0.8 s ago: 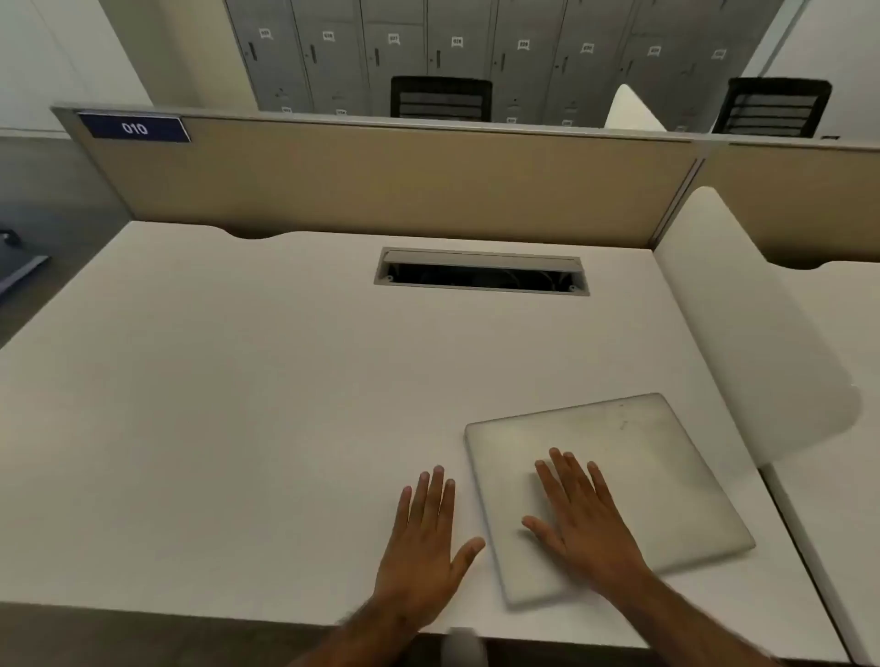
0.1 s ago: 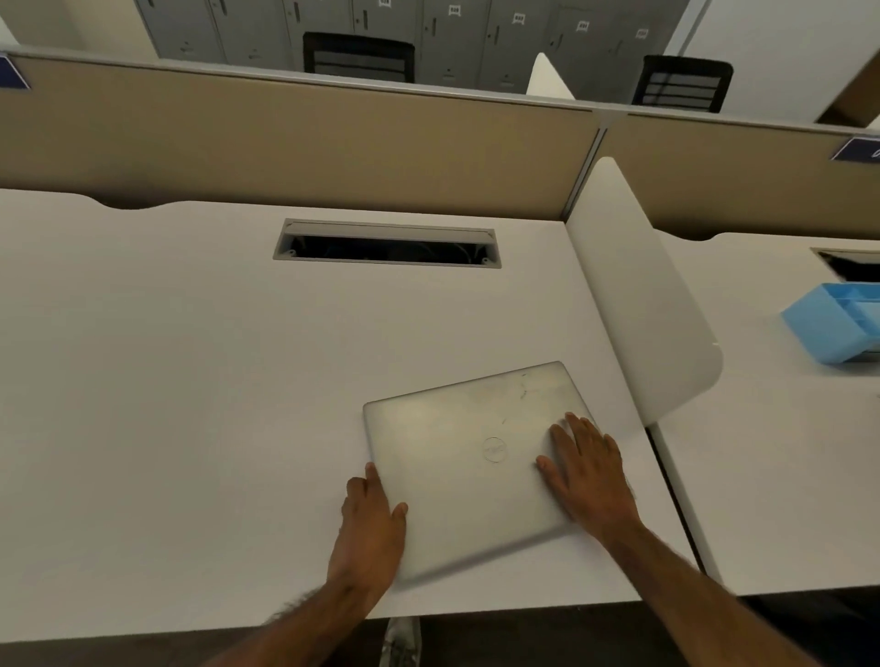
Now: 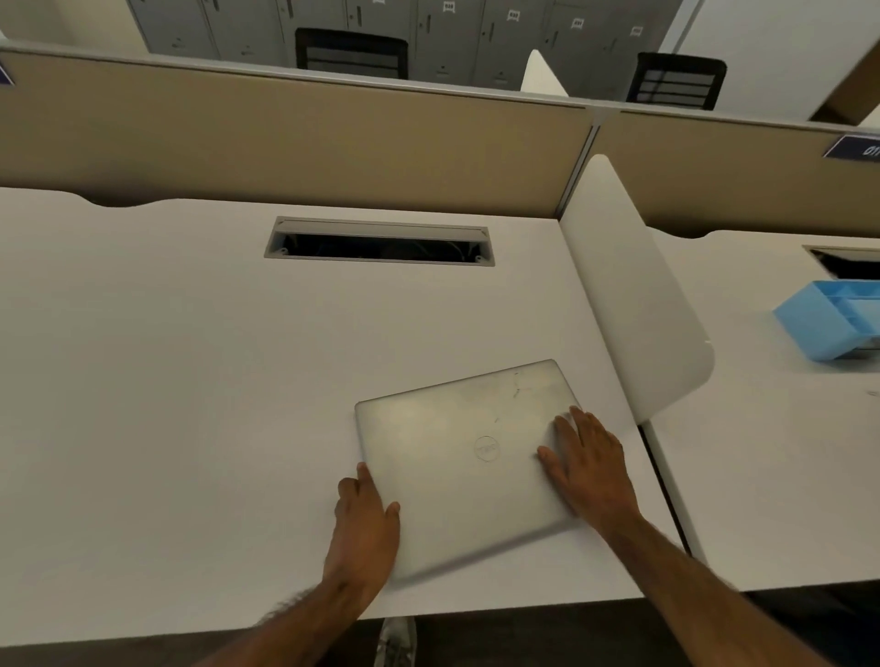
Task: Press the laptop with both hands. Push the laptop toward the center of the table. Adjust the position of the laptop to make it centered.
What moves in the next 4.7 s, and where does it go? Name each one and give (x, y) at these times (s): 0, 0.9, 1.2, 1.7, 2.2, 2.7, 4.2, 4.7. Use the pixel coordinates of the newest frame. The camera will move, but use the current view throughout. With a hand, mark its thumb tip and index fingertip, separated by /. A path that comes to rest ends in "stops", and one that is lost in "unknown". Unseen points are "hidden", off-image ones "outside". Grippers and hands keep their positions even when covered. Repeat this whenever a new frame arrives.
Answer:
silver Dell laptop: (484, 461) (489, 459) (489, 460) (482, 447) (436, 415) (379, 379) (328, 354) (328, 353)
left hand: (392, 498)/(366, 461) (398, 509)/(364, 467) (388, 495)/(374, 471) (385, 495)/(371, 466) (343, 462)/(328, 439) (282, 416)/(271, 395) (235, 370)/(234, 351) (233, 375)/(227, 378)
right hand: (544, 452)/(559, 424) (547, 428)/(598, 431) (552, 431)/(587, 435) (543, 416)/(575, 414) (497, 382)/(532, 378) (445, 357)/(478, 359) (406, 346)/(436, 356) (409, 353)/(436, 358)

